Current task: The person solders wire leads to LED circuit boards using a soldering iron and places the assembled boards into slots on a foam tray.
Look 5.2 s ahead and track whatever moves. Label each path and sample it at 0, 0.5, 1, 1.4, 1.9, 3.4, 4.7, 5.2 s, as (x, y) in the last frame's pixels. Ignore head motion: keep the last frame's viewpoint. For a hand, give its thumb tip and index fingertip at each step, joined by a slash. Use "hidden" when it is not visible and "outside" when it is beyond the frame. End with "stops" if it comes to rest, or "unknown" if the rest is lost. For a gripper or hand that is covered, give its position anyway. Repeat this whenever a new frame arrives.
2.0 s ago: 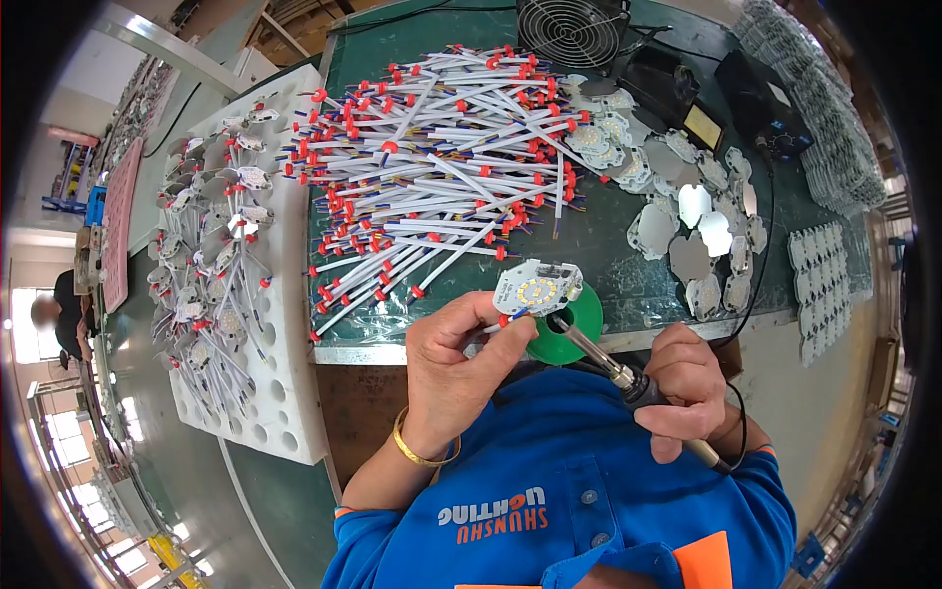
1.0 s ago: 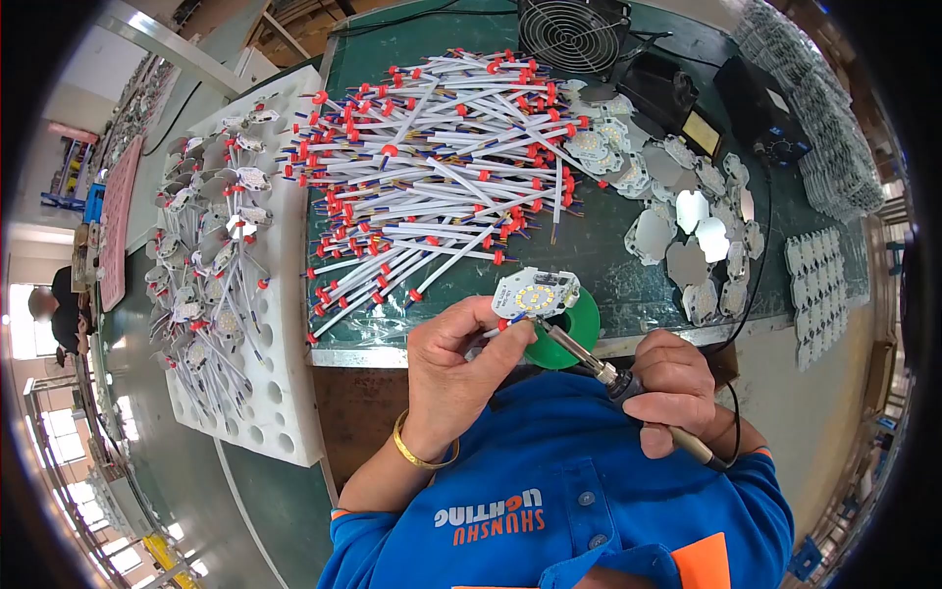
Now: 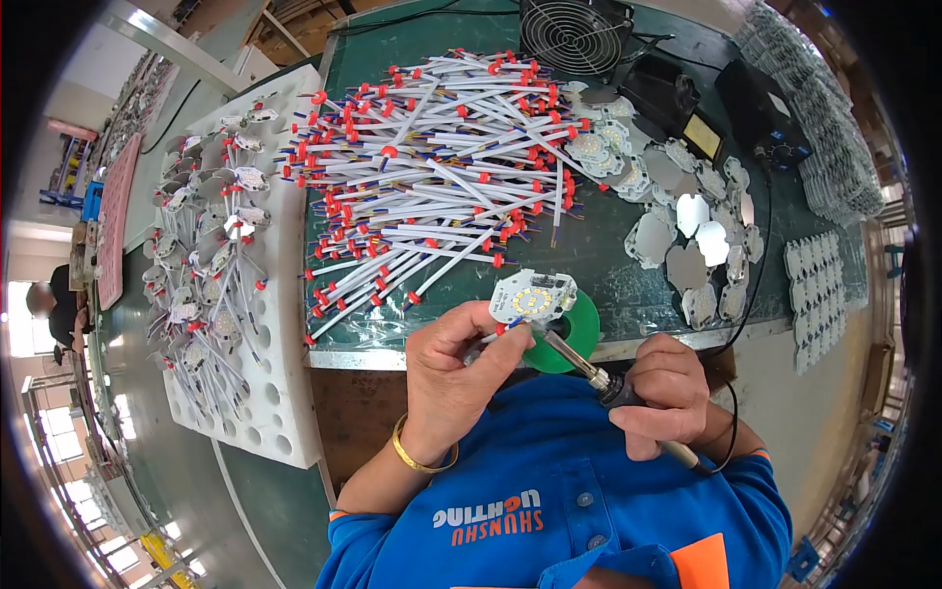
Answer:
soldering iron: (618, 393) (626, 382) (601, 214) (574, 222) (597, 259) (582, 273) (708, 230) (697, 318)
white LED circuit board: (533, 297) (527, 280) (548, 284) (542, 262) (558, 290) (576, 395) (555, 201) (559, 223)
left hand: (524, 334)/(524, 316) (515, 316)/(520, 301) (532, 318)/(534, 314) (514, 289)/(507, 264) (525, 306)/(529, 279) (551, 397)/(560, 383) (506, 213)/(504, 195) (510, 242)/(517, 216)
right hand: (622, 412)/(611, 416) (626, 402)/(619, 402) (582, 276)/(596, 245) (559, 269)/(573, 259) (559, 304)/(592, 303) (552, 341)/(585, 318) (705, 382)/(690, 274) (703, 367)/(697, 355)

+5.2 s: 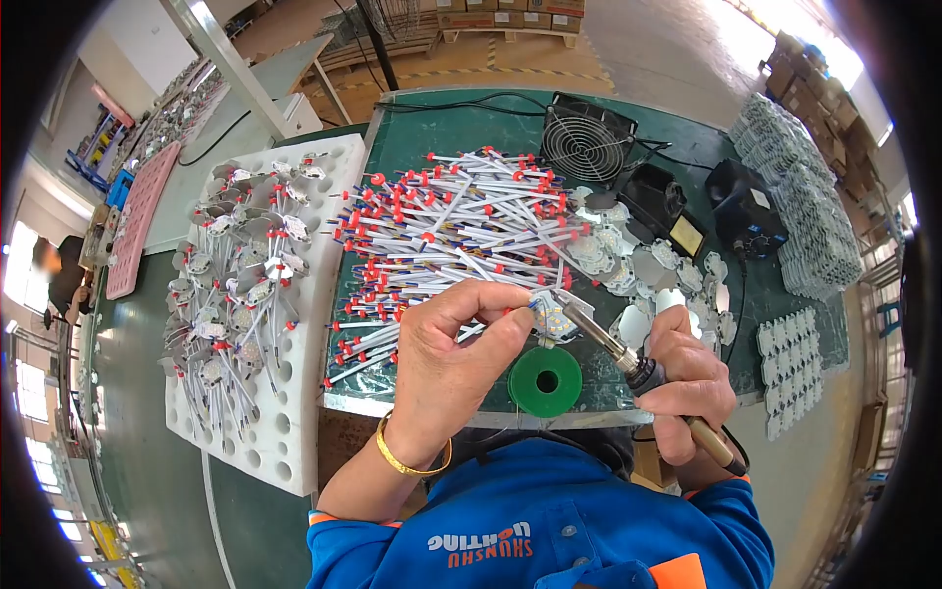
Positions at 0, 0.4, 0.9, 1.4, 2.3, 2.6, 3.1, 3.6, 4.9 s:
soldering iron: (646, 377) (636, 379) (619, 372) (629, 333) (586, 294) (690, 304) (673, 325) (694, 295) (600, 243)
white LED circuit board: (556, 312) (557, 307) (557, 300) (552, 311) (563, 347) (478, 270) (470, 289) (586, 277) (482, 340)
right hand: (651, 411)/(644, 400) (640, 401)/(633, 406) (624, 394)/(611, 396) (627, 356)/(625, 347) (581, 330)/(591, 316) (661, 337)/(669, 325) (654, 364)/(662, 342) (673, 323)/(679, 310) (564, 295)/(586, 272)

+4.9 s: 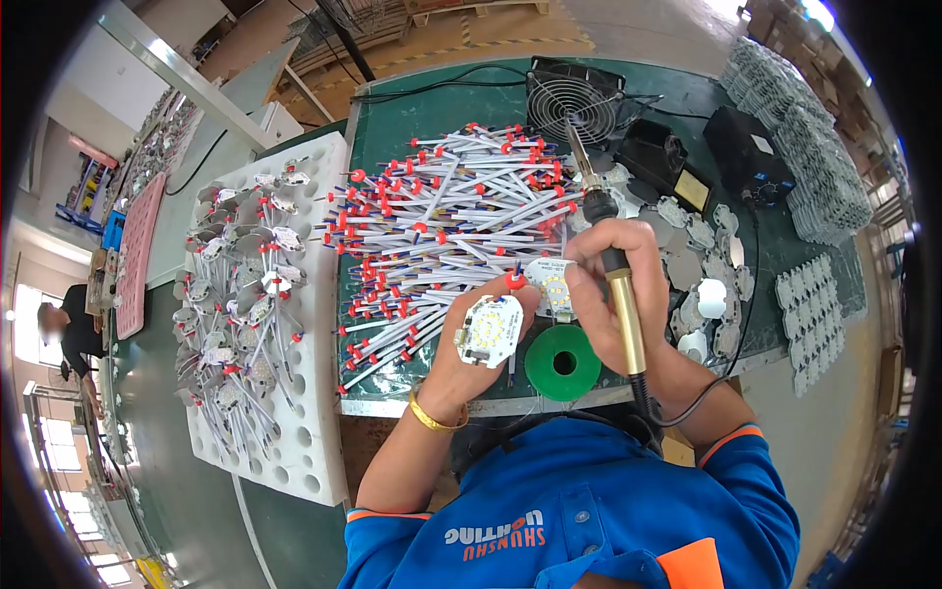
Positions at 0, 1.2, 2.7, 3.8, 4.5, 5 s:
soldering iron: (602, 211) (606, 232) (607, 206) (644, 380) (637, 370) (658, 348)
white LED circuit board: (489, 330) (455, 310) (428, 331) (432, 370) (432, 364) (436, 331)
white LED circuit board: (552, 287) (564, 271) (541, 272) (547, 267) (540, 258) (539, 249)
white wire lead with red grommet: (515, 280) hidden hidden (506, 309) (503, 301) hidden
right hand: (570, 272)/(590, 245) (584, 273)/(602, 260) (586, 284)/(598, 250) (646, 403)/(637, 415) (645, 392)/(631, 394) (663, 366)/(655, 363)

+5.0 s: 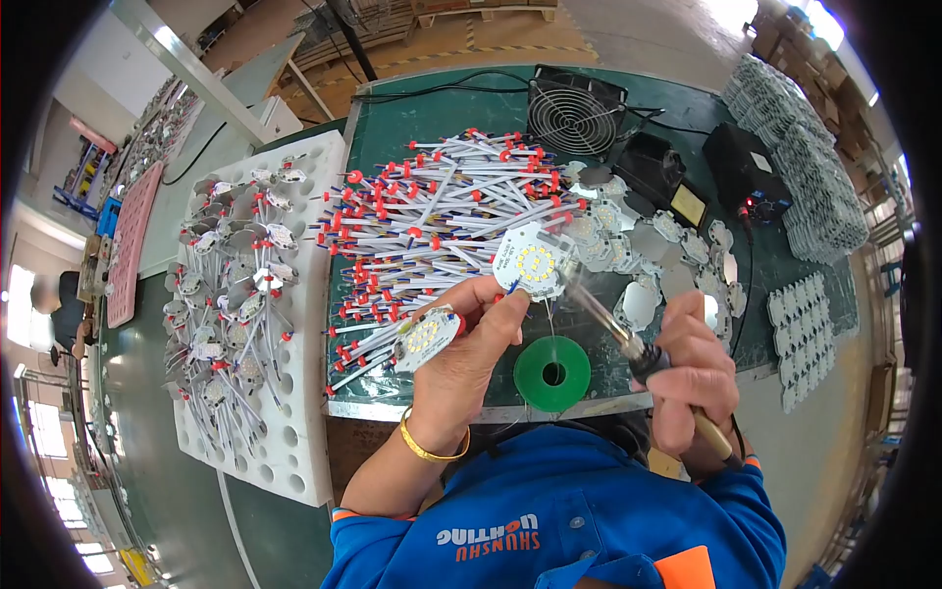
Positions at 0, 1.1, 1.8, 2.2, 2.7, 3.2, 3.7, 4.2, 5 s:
soldering iron: (649, 364) (611, 232) (610, 253) (658, 339) (638, 358) (629, 358) (634, 353) (620, 352) (609, 275)
white LED circuit board: (427, 339) (443, 303) (448, 321) (440, 351) (451, 347) (449, 349) (441, 333) (444, 331) (461, 322)
white LED circuit board: (534, 261) (570, 263) (567, 280) (556, 309) (566, 299) (558, 302) (554, 307) (555, 305) (589, 326)
left hand: (523, 296)/(522, 298) (529, 282)/(541, 268) (533, 294)/(544, 278) (521, 316)/(525, 300) (528, 313)/(531, 296) (524, 317)/(524, 297) (520, 307)/(527, 296) (522, 307)/(529, 300) (555, 320)/(550, 315)
right hand: (653, 382)/(646, 379) (587, 268)/(605, 263) (576, 292)/(605, 285) (661, 398)/(659, 350) (651, 389)/(640, 374) (639, 381)/(628, 377) (644, 370)/(635, 370) (634, 369)/(621, 369) (603, 312)/(617, 303)

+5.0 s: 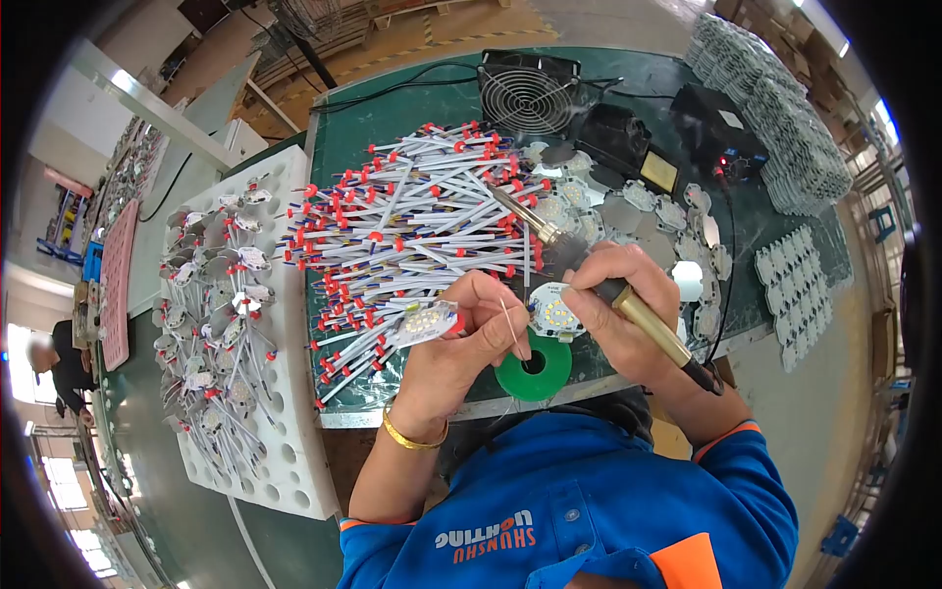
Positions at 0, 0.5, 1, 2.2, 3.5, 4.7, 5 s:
soldering iron: (570, 255) (553, 260) (632, 222) (655, 239) (606, 207) (574, 186) (575, 191)
white LED circuit board: (424, 322) (429, 326) hidden (516, 264) (372, 303) (397, 285) (401, 285)
white LED circuit board: (556, 311) (546, 324) (488, 277) (499, 296) (431, 252) (460, 233) (457, 238)
white wire lead with red grommet: hidden hidden hidden hidden (473, 314) (505, 255) (507, 255)
left hand: (520, 309)/(516, 304) (511, 312)/(524, 307) (434, 276)/(464, 268) (487, 296)/(500, 284) (425, 287)/(444, 287) (493, 275)/(503, 262) (493, 281)/(506, 269)
right hand: (569, 295)/(581, 283) (556, 302)/(566, 286) (616, 269)/(622, 252) (641, 272)/(641, 260) (569, 269)/(594, 239) (535, 250)/(565, 214) (535, 257)/(565, 222)

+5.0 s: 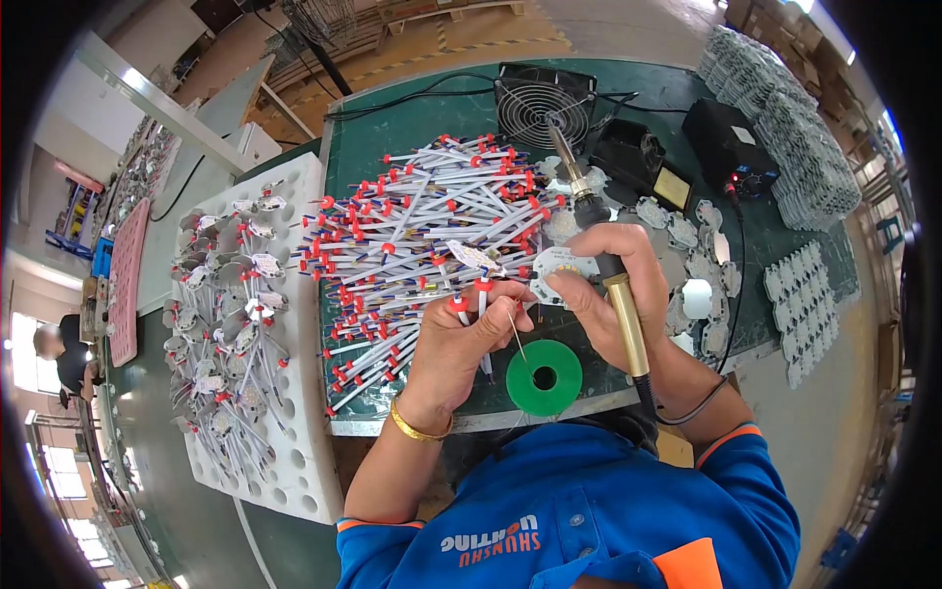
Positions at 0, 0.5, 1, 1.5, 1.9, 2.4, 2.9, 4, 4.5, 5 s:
soldering iron: (592, 215) (571, 245) (580, 246) (560, 229) (545, 231) (590, 207) (621, 375) (596, 373) (618, 279) (570, 257)
white LED circuit board: (418, 300) (436, 296) (418, 289) (459, 310) (452, 304) (417, 301) (403, 329) (400, 327) (429, 311) (448, 310)
white LED circuit board: (474, 256) (483, 255) (460, 246) (489, 251) (486, 253) (454, 254) (423, 271) (419, 269) (455, 262) (473, 259)
white LED circuit board: (562, 274) (544, 285) (545, 282) (556, 293) (543, 293) (522, 281) (505, 281) (505, 277) (533, 283) (545, 295)
left hand: (508, 300)/(521, 287) (522, 307)/(524, 295) (503, 289)/(509, 282) (526, 315)/(513, 283) (525, 322)/(511, 293) (505, 311)/(496, 290) (487, 315)/(480, 303) (487, 316)/(480, 301) (513, 315)/(512, 314) (522, 307)/(516, 280)
right hand: (551, 278)/(581, 246) (552, 296)/(566, 268) (552, 306)/(552, 293) (551, 297)/(562, 255) (545, 299)/(554, 263) (559, 300)/(574, 255) (636, 446)/(618, 390) (607, 392)/(587, 392) (600, 327)/(604, 300) (562, 298)/(573, 289)

